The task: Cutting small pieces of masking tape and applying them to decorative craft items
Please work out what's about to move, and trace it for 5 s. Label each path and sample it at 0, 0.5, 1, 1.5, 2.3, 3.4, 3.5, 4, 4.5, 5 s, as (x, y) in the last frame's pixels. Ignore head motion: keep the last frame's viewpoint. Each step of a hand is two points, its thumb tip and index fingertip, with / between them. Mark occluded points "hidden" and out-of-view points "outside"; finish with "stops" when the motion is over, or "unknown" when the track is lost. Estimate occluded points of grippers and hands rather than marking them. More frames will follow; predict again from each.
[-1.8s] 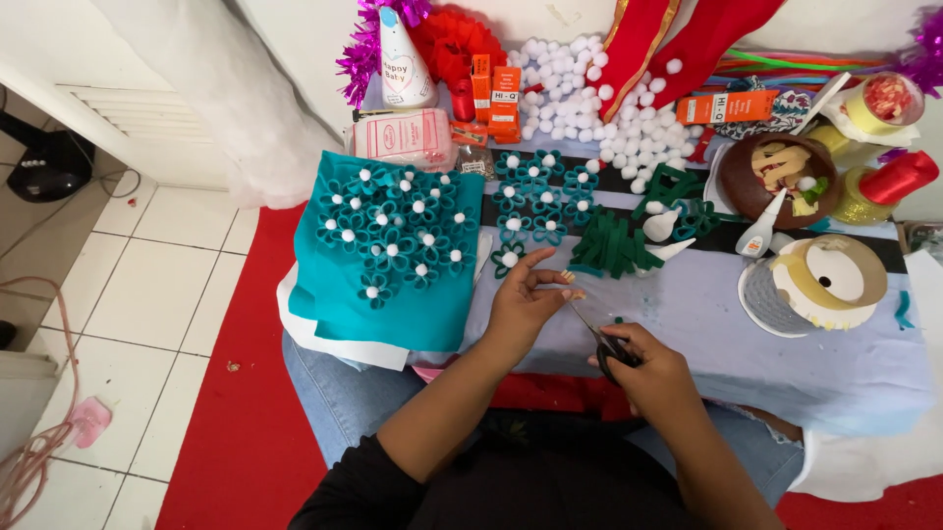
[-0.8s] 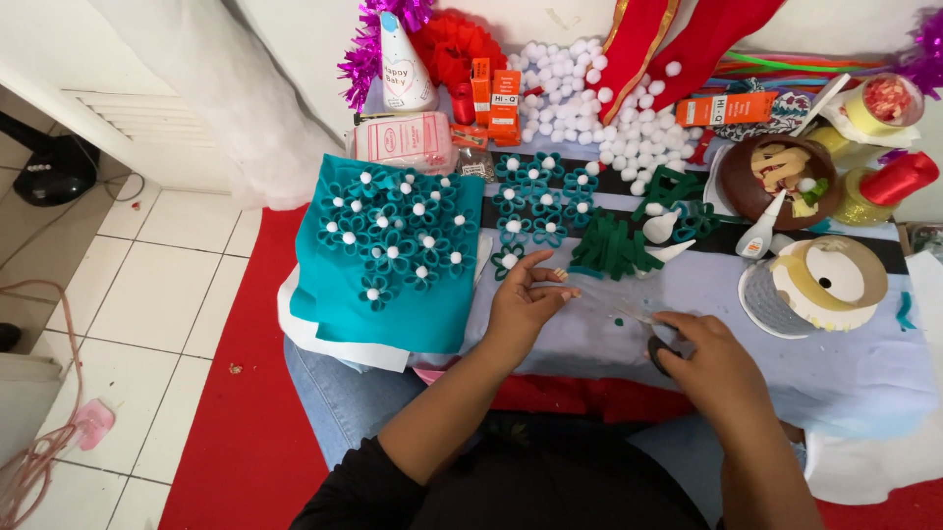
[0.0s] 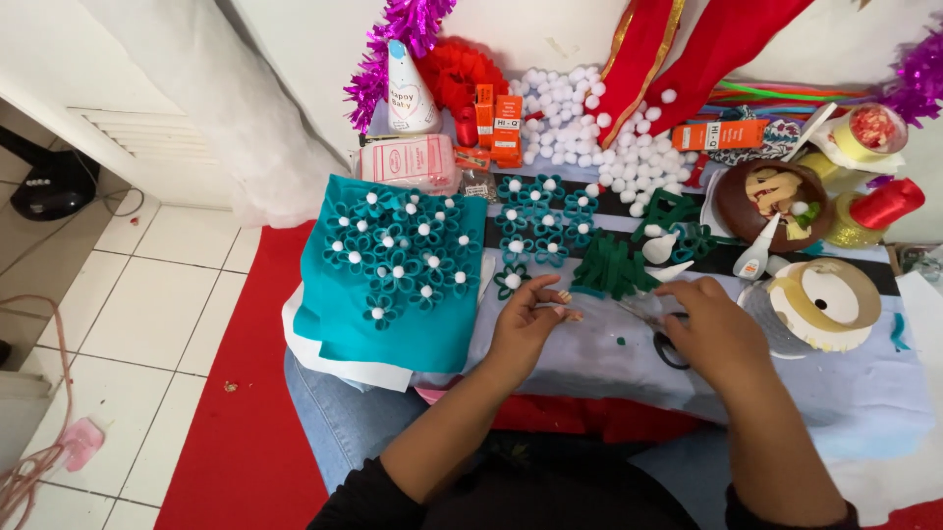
black-handled scissors: (663, 333) (686, 338) stops
small grey piece of tape: (550, 305) (548, 300) (579, 283) (576, 281) hidden hidden hidden hidden hidden hidden
left hand: (561, 314)/(558, 279) (560, 309)/(555, 273) (581, 283)/(575, 248) (583, 284)/(571, 247) (596, 286)/(589, 249) (590, 293)/(576, 250) (591, 294)/(578, 249) (591, 299)/(587, 253) stops
right hand: (669, 323)/(662, 296) (620, 281)/(619, 280) (601, 305)/(596, 301) (593, 309)/(589, 306) (611, 302)/(606, 299) (600, 316)/(599, 315) (598, 318)/(596, 318) (601, 303)/(608, 301) stops

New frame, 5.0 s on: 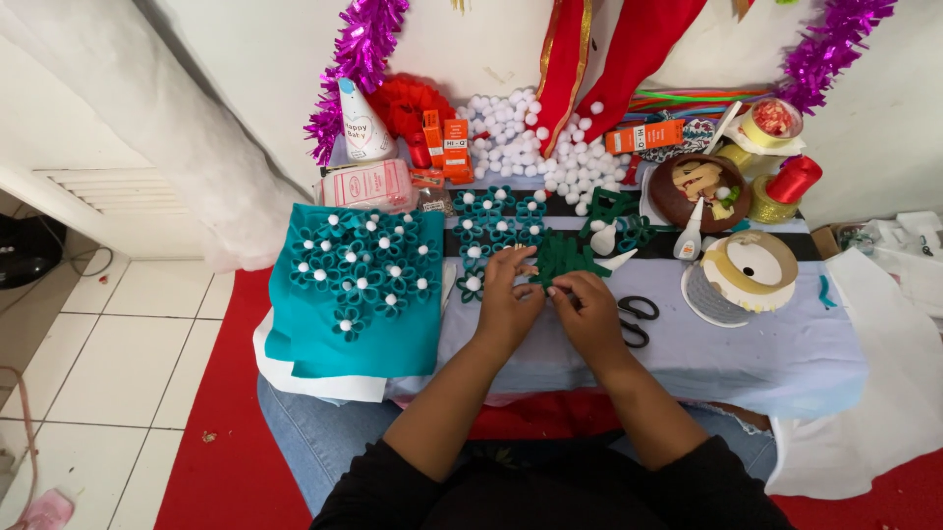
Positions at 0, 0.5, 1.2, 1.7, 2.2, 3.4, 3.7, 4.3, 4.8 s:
right hand: (551, 288)/(551, 287) (554, 285)/(553, 286) (555, 287)/(554, 286) (555, 287)/(548, 288) (556, 285)/(550, 282) (557, 274)/(554, 268) (550, 272)/(544, 266) (546, 277)/(542, 279) (550, 282)/(547, 285)

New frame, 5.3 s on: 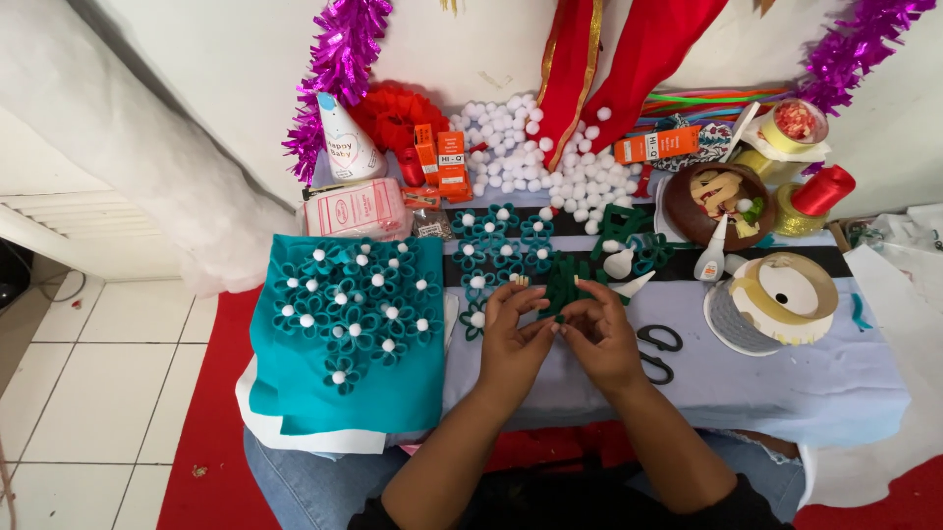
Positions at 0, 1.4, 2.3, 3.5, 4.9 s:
right hand: (563, 329)/(579, 281) (569, 328)/(583, 290) (563, 328)/(577, 293) (558, 325)/(559, 330) (556, 332)/(556, 332)

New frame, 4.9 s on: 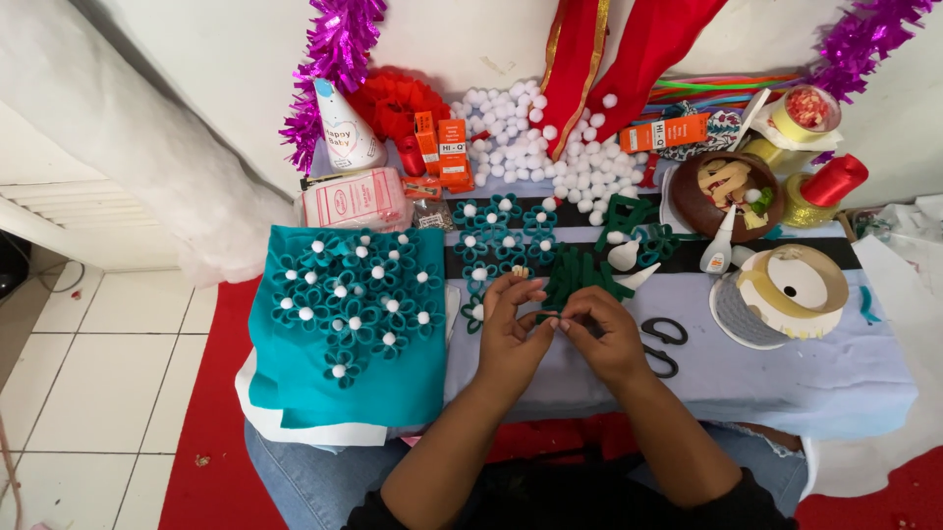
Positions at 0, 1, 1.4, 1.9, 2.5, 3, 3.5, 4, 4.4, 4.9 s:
right hand: (561, 321)/(561, 321) (559, 316)/(560, 314) (560, 319)/(557, 315) (560, 315)/(563, 313) (564, 309)/(558, 304) (564, 309)/(560, 309) (570, 311)/(567, 303) (559, 313)/(563, 299) (570, 307)/(564, 304) (563, 309)/(566, 294)

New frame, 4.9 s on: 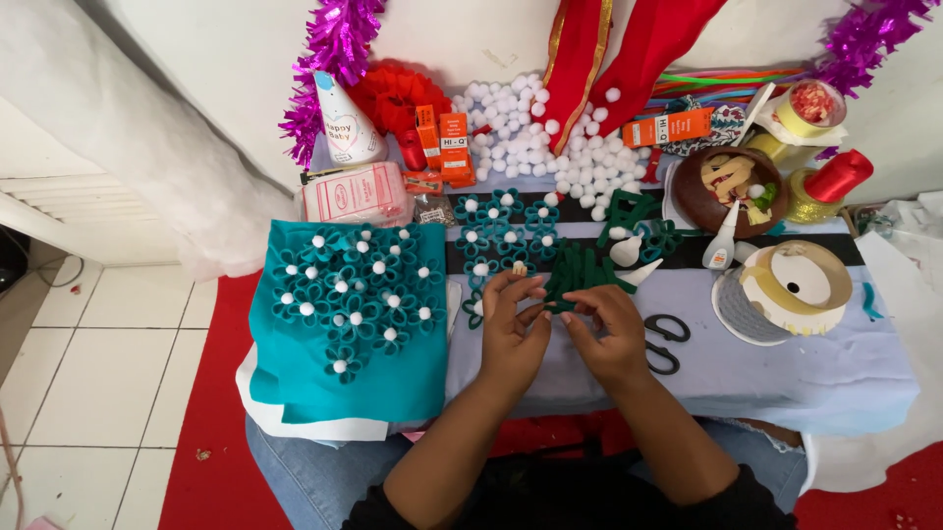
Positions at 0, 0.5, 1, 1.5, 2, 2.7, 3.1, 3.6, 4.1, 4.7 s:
small teal-green felt strip: (558, 306) (544, 324) (544, 324) (548, 328) (552, 331) (550, 319) (553, 314) (557, 316) (554, 317) (557, 310)
left hand: (549, 311)/(542, 280) (524, 302)/(520, 277) (529, 302)/(528, 278) (548, 309)/(542, 279) (547, 310)/(526, 278) (549, 313)/(541, 285) (548, 315)/(544, 283) (558, 321)/(545, 284) stops
right hand: (563, 309)/(566, 294) (548, 316)/(551, 310) (577, 292)/(564, 291) (585, 298)/(588, 296) (555, 326)/(550, 328) (561, 324)/(555, 324) (561, 315)/(560, 314) (560, 316)/(563, 312) (556, 322)/(558, 326) (568, 314)/(563, 308)

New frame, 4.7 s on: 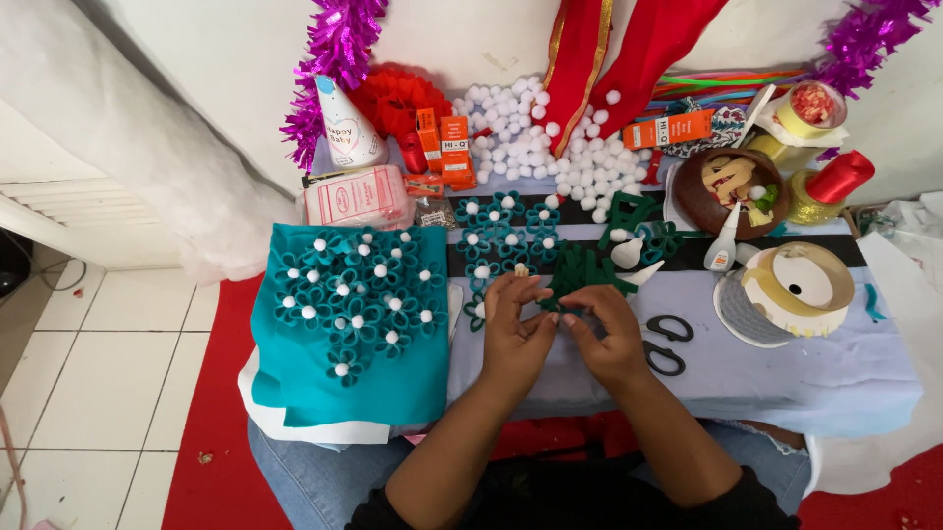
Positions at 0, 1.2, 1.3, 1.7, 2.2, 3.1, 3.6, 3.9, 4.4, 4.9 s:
small teal-green felt strip: (556, 306) (569, 327) (570, 328) (574, 329) (565, 319) (563, 314) (564, 308) (562, 312) (567, 319) (567, 326)
left hand: (555, 315)/(538, 280) (569, 335)/(557, 282) (570, 336)/(559, 284) (573, 341)/(574, 294) (563, 329)/(558, 284) (562, 320)/(549, 278) (558, 312)/(538, 271) (552, 311)/(525, 263) (562, 322)/(529, 265) (564, 329)/(529, 261)
right hand: (567, 311)/(562, 304) (573, 306)/(571, 307) (574, 309)/(574, 309) (577, 309)/(577, 310) (566, 321)/(580, 294) (571, 318)/(592, 288) (570, 317)/(582, 293) (571, 319)/(574, 325) (574, 316)/(577, 333) (570, 323)/(578, 340)

